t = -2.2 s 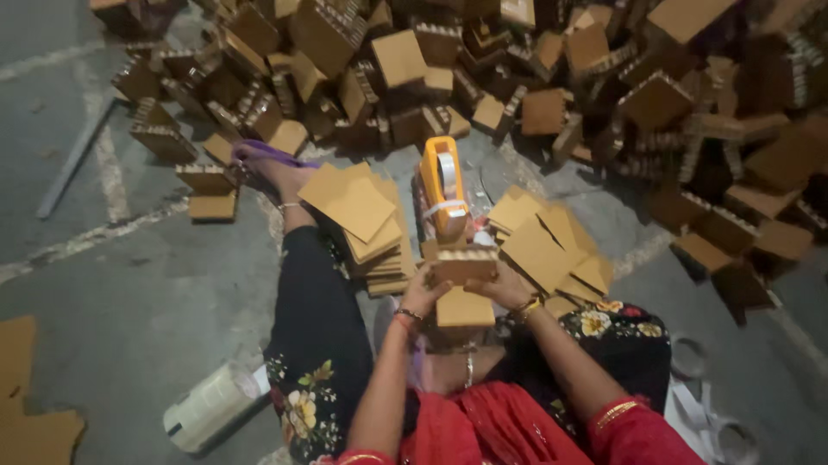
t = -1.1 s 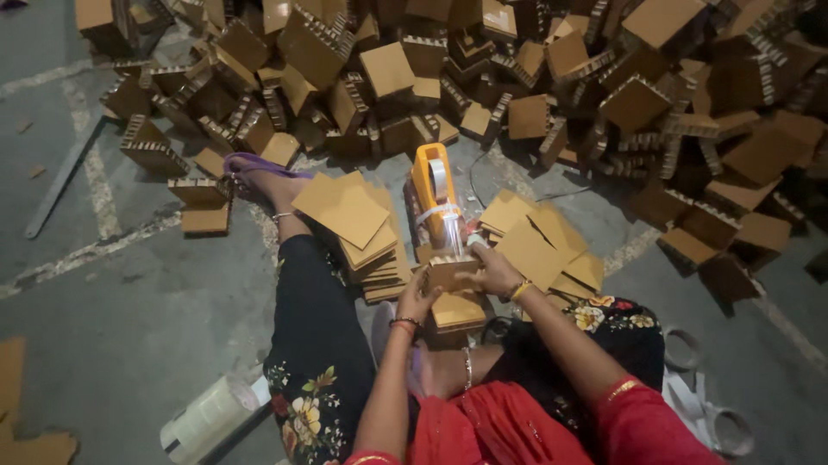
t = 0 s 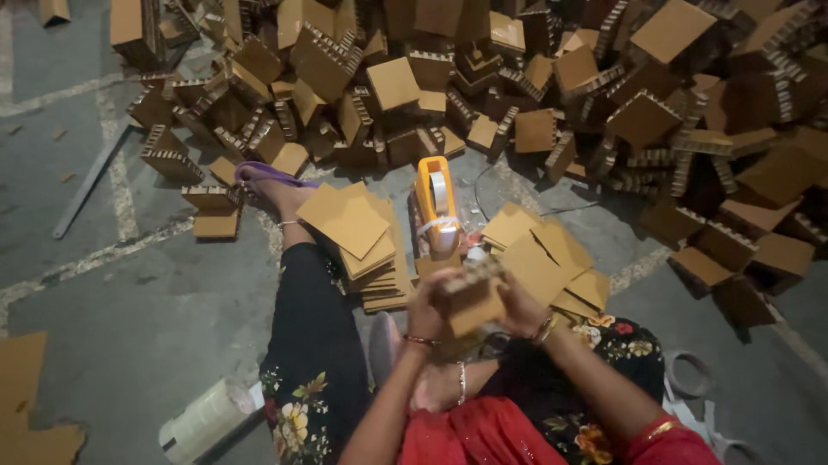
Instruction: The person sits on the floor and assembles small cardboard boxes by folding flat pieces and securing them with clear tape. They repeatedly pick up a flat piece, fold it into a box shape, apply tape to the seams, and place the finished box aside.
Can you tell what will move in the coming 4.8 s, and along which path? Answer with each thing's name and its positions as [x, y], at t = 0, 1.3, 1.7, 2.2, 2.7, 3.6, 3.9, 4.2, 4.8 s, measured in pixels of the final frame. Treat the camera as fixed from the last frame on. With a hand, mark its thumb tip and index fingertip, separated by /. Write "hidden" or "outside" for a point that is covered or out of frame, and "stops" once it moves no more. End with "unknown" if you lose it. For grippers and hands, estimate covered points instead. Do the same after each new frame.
honeycomb cardboard corner with tan liners: [472, 297] [462, 305] [466, 301] [463, 305] [475, 301] [443, 149] hidden hidden hidden
L-shaped honeycomb cardboard piece: [560, 158] [560, 158] [560, 158] [560, 158] [560, 158] [565, 151] [567, 149] [568, 147] [505, 261]
brown honeycomb cardboard corner: [534, 130] [534, 130] [534, 130] [534, 130] [534, 130] [534, 130] [534, 130] [537, 123] [522, 187]
left hand: [447, 295]/[450, 274] [454, 297]/[450, 280] [457, 300]/[457, 275] [454, 296]/[456, 274] [454, 293]/[468, 281] [450, 322]/[441, 296] [458, 330]/[448, 286] [453, 330]/[449, 290] [449, 325]/[436, 295]
right hand: [491, 288]/[483, 290] [458, 237]/[458, 244] [469, 297]/[483, 292] [453, 250]/[451, 257] [469, 276]/[464, 276] [525, 170]/[513, 158] [548, 130]/[554, 121] [531, 153]/[542, 136] [528, 252]/[528, 236]

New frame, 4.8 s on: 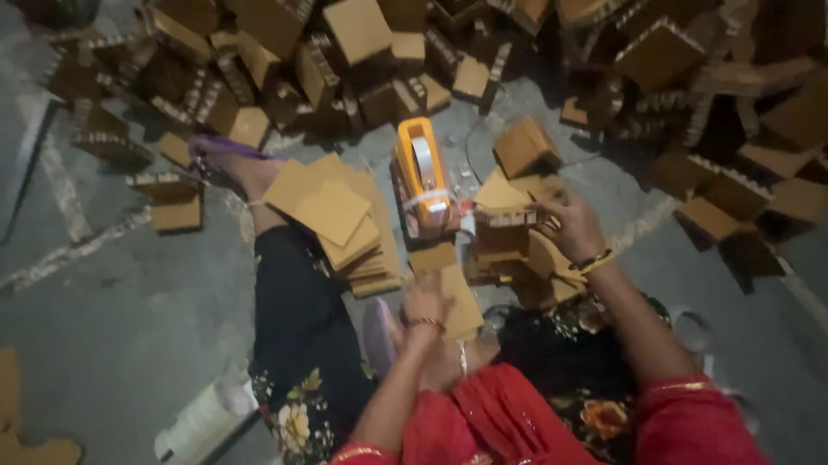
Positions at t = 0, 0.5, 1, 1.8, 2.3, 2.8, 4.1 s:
L-shaped honeycomb cardboard piece: [507, 232] [459, 307] [452, 298] [543, 192] [504, 216] [488, 225] [465, 299]
long tan folding card: [449, 291] [447, 270] [447, 273] [446, 299] [434, 301] [431, 287] [449, 264]
left hand: [450, 299]/[435, 269] [427, 270]/[423, 263] [445, 292]/[442, 275] [426, 268]/[430, 259] [404, 324]/[424, 309] [410, 305]/[401, 276] [442, 251]/[440, 231]
right hand: [532, 225]/[532, 207] [481, 300]/[473, 286] [473, 293]/[474, 283] [566, 206]/[555, 193] [526, 220]/[520, 208] [509, 229]/[508, 220] [481, 298]/[475, 283]

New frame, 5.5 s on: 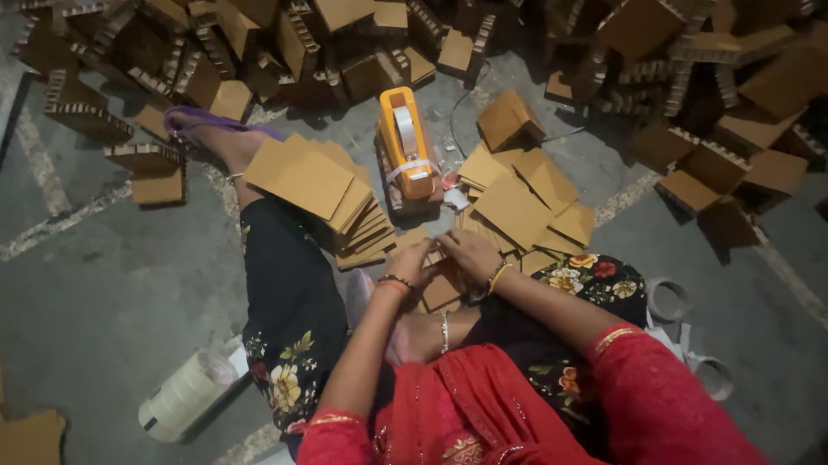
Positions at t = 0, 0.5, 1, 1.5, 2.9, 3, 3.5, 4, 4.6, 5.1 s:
L-shaped honeycomb cardboard piece: [441, 274] [441, 276] [443, 272] [442, 261] [440, 264] [435, 261] [434, 259] [443, 258] [444, 248] [436, 240]
long tan folding card: [417, 242] [425, 236] [426, 232] [428, 227] [430, 237] [428, 233] [431, 232] [441, 238] [442, 224] hidden
tan cardboard liner card: [514, 211] [514, 211] [514, 211] [514, 211] [514, 211] [514, 211] [498, 206] [440, 279] [442, 274] [435, 264]
left hand: [439, 268]/[434, 246] [412, 239]/[408, 223] [412, 235]/[410, 216] [416, 234]/[413, 215] [432, 247]/[422, 238] [433, 256]/[419, 242] [407, 248]/[413, 237] [416, 253]/[423, 239] [434, 258]/[425, 227] [431, 248]/[425, 231]
right hand: [450, 256]/[438, 239] [459, 256]/[448, 244] [462, 255]/[450, 249] [464, 245]/[447, 236] [455, 243]/[444, 231] [453, 241]/[444, 226] [504, 216]/[523, 185] [447, 266]/[460, 233] [446, 249]/[439, 235] [424, 160]/[429, 167]

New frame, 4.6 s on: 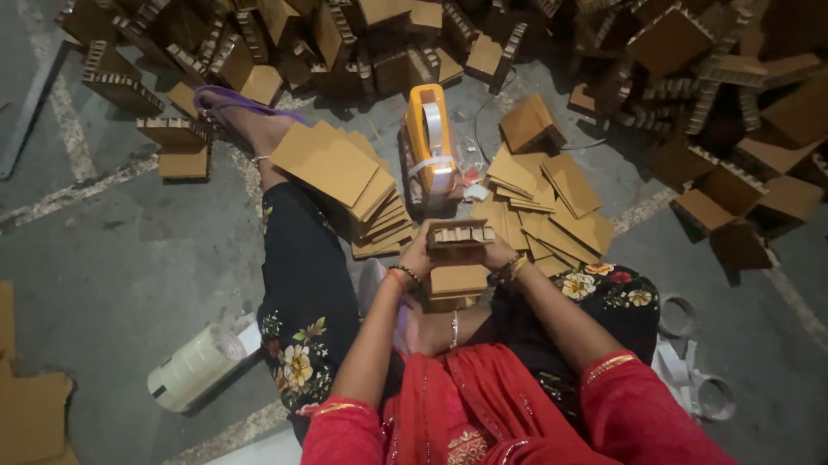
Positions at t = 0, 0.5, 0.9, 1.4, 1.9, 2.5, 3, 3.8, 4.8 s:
L-shaped honeycomb cardboard piece: [458, 248] [449, 240] [452, 240] [453, 236] [493, 261] [461, 215] [448, 250] [455, 233] [472, 236]
tan cardboard liner card: [458, 273] [450, 262] [453, 260] [455, 255] hidden hidden hidden hidden hidden
left hand: [447, 258]/[440, 226] [444, 247]/[438, 231] [445, 241]/[437, 222] [445, 238]/[434, 213] [457, 269]/[474, 249] [430, 248]/[417, 206] [439, 244]/[435, 225] [441, 230]/[442, 206] [455, 246]/[472, 236]
right hand: [460, 249]/[453, 235] [444, 160]/[449, 167] [458, 232]/[475, 246] [451, 193]/[453, 200] [490, 232]/[479, 226] [464, 231]/[481, 200] [456, 160]/[454, 161] [450, 214]/[455, 196] [474, 219]/[467, 210]

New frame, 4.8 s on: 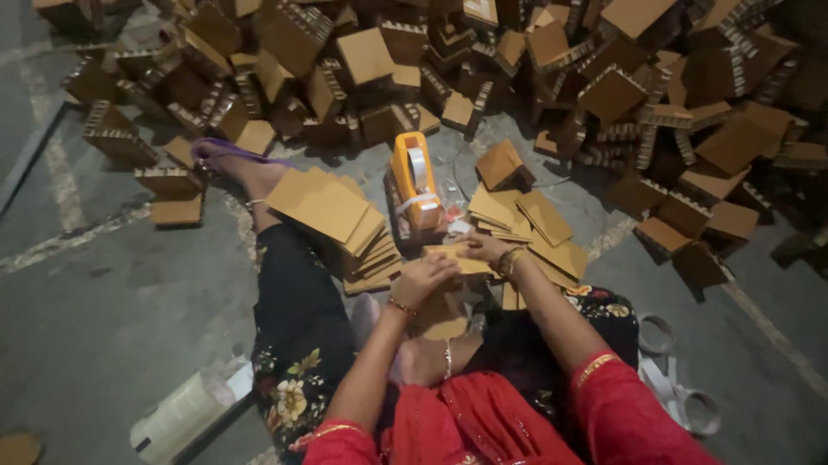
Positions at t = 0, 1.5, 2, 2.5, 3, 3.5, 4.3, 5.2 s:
L-shaped honeycomb cardboard piece: [457, 265] [440, 270] [435, 264] [475, 258] [478, 218] hidden hidden hidden
brown honeycomb cardboard corner: [503, 167] [503, 167] [503, 167] [503, 167] [503, 167] [501, 172] [518, 195] [510, 213]
long tan folding card: [440, 316] [440, 316] [440, 316] [440, 316] [440, 316] [440, 316] [440, 316] [449, 292]
left hand: [441, 275]/[456, 264] [421, 267]/[423, 252] [422, 257]/[424, 245] [447, 274]/[449, 260] [420, 289]/[408, 274] [422, 311]/[407, 266] [427, 307]/[408, 261] [428, 299]/[410, 285]
right hand: [458, 249]/[451, 241] [443, 275]/[453, 280] [431, 229]/[434, 232] [490, 253]/[480, 250] [518, 188]/[507, 183] [510, 195]/[502, 173] [535, 212]/[549, 209] [528, 216]/[527, 217]

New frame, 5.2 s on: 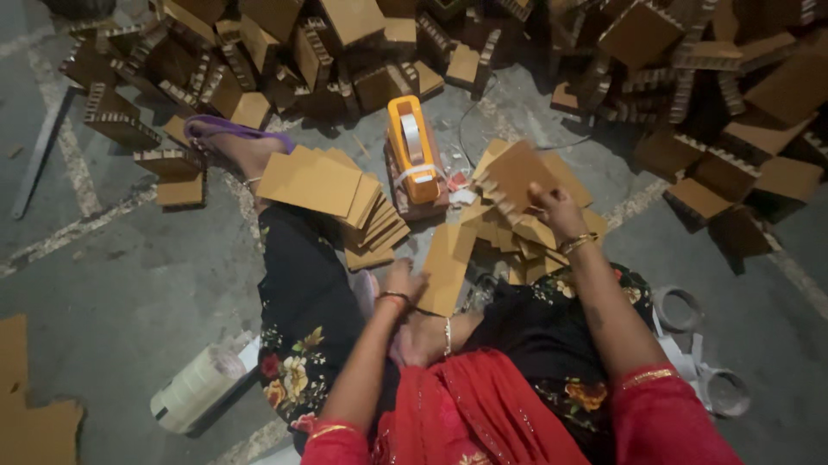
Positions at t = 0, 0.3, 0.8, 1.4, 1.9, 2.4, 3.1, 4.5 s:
brown honeycomb cardboard corner: [517, 181] [508, 187] [449, 257] [445, 266] [451, 256] [454, 270] [449, 265] [447, 254]
long tan folding card: [445, 269] [453, 252] [431, 218] [429, 223] [443, 231] [463, 237] [457, 227] [446, 231]
tan cardboard liner card: [567, 178] [567, 178] [567, 178] [567, 178] [567, 178] [567, 178] [555, 162] [449, 281]
left hand: [431, 273]/[413, 258] [458, 279]/[428, 244] [417, 242]/[423, 227] [434, 271]/[418, 225] [432, 267]/[427, 235] [441, 265]/[436, 247] [436, 264]/[430, 249] [435, 267]/[426, 240]
right hand: [536, 185]/[536, 185] [522, 194]/[527, 185] [484, 250]/[480, 231] [477, 263]/[465, 243] [469, 253]/[477, 220] [499, 171]/[508, 160] [544, 188]/[570, 164] [448, 265]/[442, 248]

